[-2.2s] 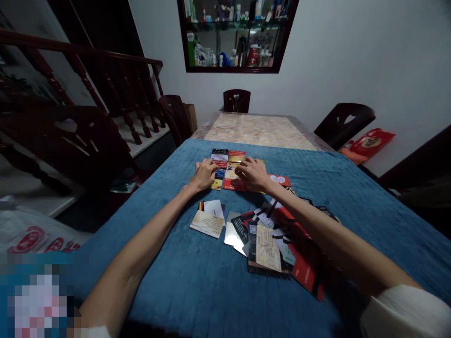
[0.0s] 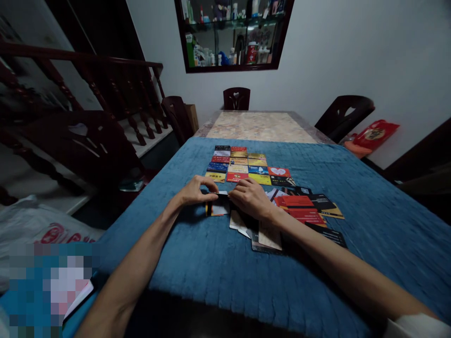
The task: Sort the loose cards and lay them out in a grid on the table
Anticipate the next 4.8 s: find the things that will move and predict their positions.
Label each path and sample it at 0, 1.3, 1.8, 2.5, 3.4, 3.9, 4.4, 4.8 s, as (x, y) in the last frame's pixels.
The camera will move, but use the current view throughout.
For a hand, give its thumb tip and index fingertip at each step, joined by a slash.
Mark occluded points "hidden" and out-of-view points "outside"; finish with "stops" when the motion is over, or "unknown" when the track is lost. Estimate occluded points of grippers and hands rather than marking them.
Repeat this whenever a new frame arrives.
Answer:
black and gold card with beige back: (222, 193) (222, 193) (224, 189) (232, 179) (283, 173) (284, 178) stops
left hand: (218, 197)/(217, 196) (211, 191)/(216, 192) (213, 189)/(217, 187) (219, 185)/(222, 173) (269, 179)/(275, 169) (272, 183)/(275, 177) (272, 182)/(276, 178) (274, 182)/(274, 181)
right hand: (229, 195)/(230, 200) (232, 194)/(227, 187) (233, 194)/(229, 181) (241, 186)/(238, 172) (289, 181)/(287, 167) (289, 185)/(286, 173) (289, 185)/(286, 176) (290, 184)/(292, 178)

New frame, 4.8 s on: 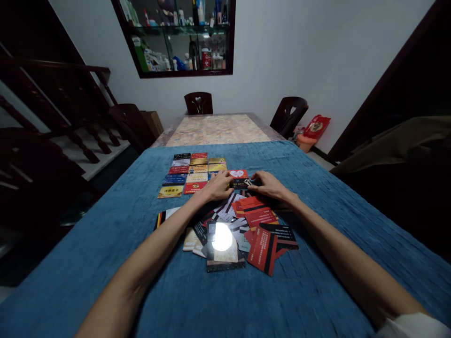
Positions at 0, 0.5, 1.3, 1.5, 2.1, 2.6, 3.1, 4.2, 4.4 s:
red card with pale lettering: (247, 204) (247, 204) (247, 204) (247, 204) (253, 214) (251, 212) (252, 211) (250, 202) (250, 200)
left hand: (232, 188)/(233, 187) (236, 198)/(235, 200) (234, 206)/(242, 204) (235, 206)/(243, 205) (250, 225)/(250, 220) (246, 225)/(246, 218) (250, 224)/(246, 215) (239, 198)/(242, 204) (238, 196)/(242, 201)
right hand: (249, 187)/(250, 180) (253, 194)/(256, 194) (256, 203)/(264, 206) (259, 204)/(264, 204) (256, 219)/(253, 209) (254, 212)/(251, 206) (255, 209)/(253, 206) (260, 203)/(254, 204) (260, 202)/(253, 201)

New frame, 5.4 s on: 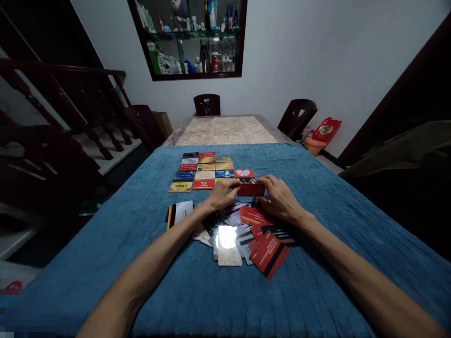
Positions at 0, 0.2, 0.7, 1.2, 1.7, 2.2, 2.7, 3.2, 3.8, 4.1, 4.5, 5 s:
red card with pale lettering: (251, 190) (251, 189) (249, 186) (238, 177) (223, 167) (211, 155) stops
left hand: (238, 188)/(243, 188) (237, 187)/(243, 187) (236, 184)/(242, 183) (227, 184)/(234, 170) (212, 175)/(220, 163) (204, 160)/(208, 154) (202, 156)/(205, 153) (201, 158)/(206, 156) (200, 158)/(205, 157) (202, 157)/(205, 157) (201, 162)/(204, 164) (192, 187)/(192, 190)
right hand: (260, 195)/(254, 182) (260, 193)/(256, 182) (258, 192)/(255, 179) (248, 183)/(243, 171) (231, 174)/(226, 162) (218, 159)/(217, 156) (214, 155)/(213, 154) (213, 156)/(212, 155) (215, 157)/(212, 156) (215, 155)/(212, 153) (215, 156)/(213, 158) (201, 185)/(200, 185)

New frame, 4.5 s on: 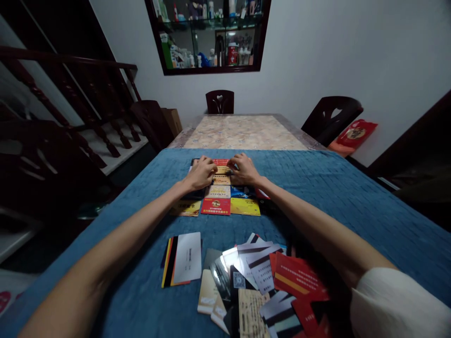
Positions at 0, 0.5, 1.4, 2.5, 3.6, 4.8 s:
silver-white card: (188, 257) (188, 257) (187, 262) (182, 252) (186, 232) (195, 233)
left hand: (213, 172)/(216, 174) (201, 212)/(201, 214) (188, 249)/(187, 242) (184, 226)/(184, 230) (178, 225)/(180, 223) (186, 234)/(186, 227)
right hand: (230, 165)/(227, 167) (212, 208)/(210, 206) (193, 282)/(198, 254) (181, 288)/(186, 250) (203, 238)/(201, 242) (213, 232)/(204, 212)

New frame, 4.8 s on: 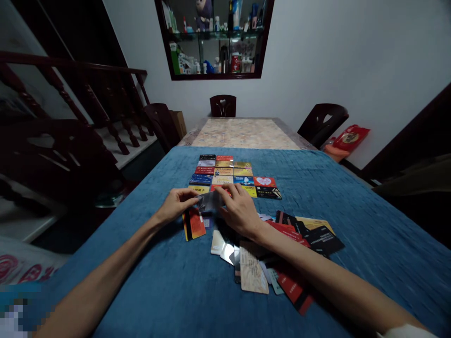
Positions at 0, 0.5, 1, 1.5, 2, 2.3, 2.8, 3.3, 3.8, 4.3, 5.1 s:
silver-white card: (209, 203) (209, 199) (230, 187) (263, 172) (268, 166) (267, 168) (266, 169) (267, 171) (267, 170) (263, 171) (267, 173)
left hand: (203, 202)/(201, 200) (203, 198)/(203, 192) (221, 198)/(225, 181) (251, 181)/(254, 170) (260, 173)/(258, 169) (262, 174)/(259, 170) (259, 174)/(257, 173) (259, 174)/(258, 173) (258, 174)/(258, 174) (251, 171)/(252, 171) (214, 197)/(209, 200)
right hand: (221, 205)/(215, 189) (223, 197)/(216, 189) (236, 193)/(232, 181) (263, 181)/(261, 168) (271, 173)/(266, 164) (270, 174)/(266, 169) (270, 174)/(266, 170) (271, 175)/(265, 172) (270, 175)/(266, 172) (272, 174)/(267, 172) (244, 181)/(241, 184)

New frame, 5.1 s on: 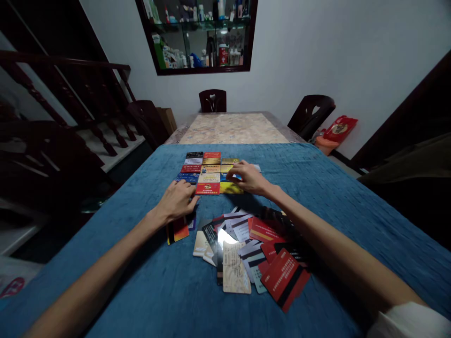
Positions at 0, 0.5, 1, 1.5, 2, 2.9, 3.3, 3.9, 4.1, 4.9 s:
red-orange card with black stripe: (178, 229) (178, 229) (180, 224) (182, 220) (193, 219) (192, 220) (191, 215) (189, 210) (189, 210) (191, 199)
left hand: (198, 197)/(193, 200) (189, 216)/(175, 223) (195, 224)/(190, 217) (188, 229)/(179, 228) (193, 221)/(196, 214) (184, 231)/(190, 222) (184, 222)/(184, 228) (182, 212)/(174, 222) (182, 212)/(178, 221) (185, 207)/(191, 207)
right hand: (229, 178)/(227, 181) (195, 217)/(189, 215) (203, 214)/(197, 209) (205, 213)/(198, 209) (201, 215)/(193, 210) (204, 216)/(197, 214) (203, 207)/(198, 210) (208, 207)/(201, 206) (208, 207)/(202, 207) (200, 196)/(194, 191)

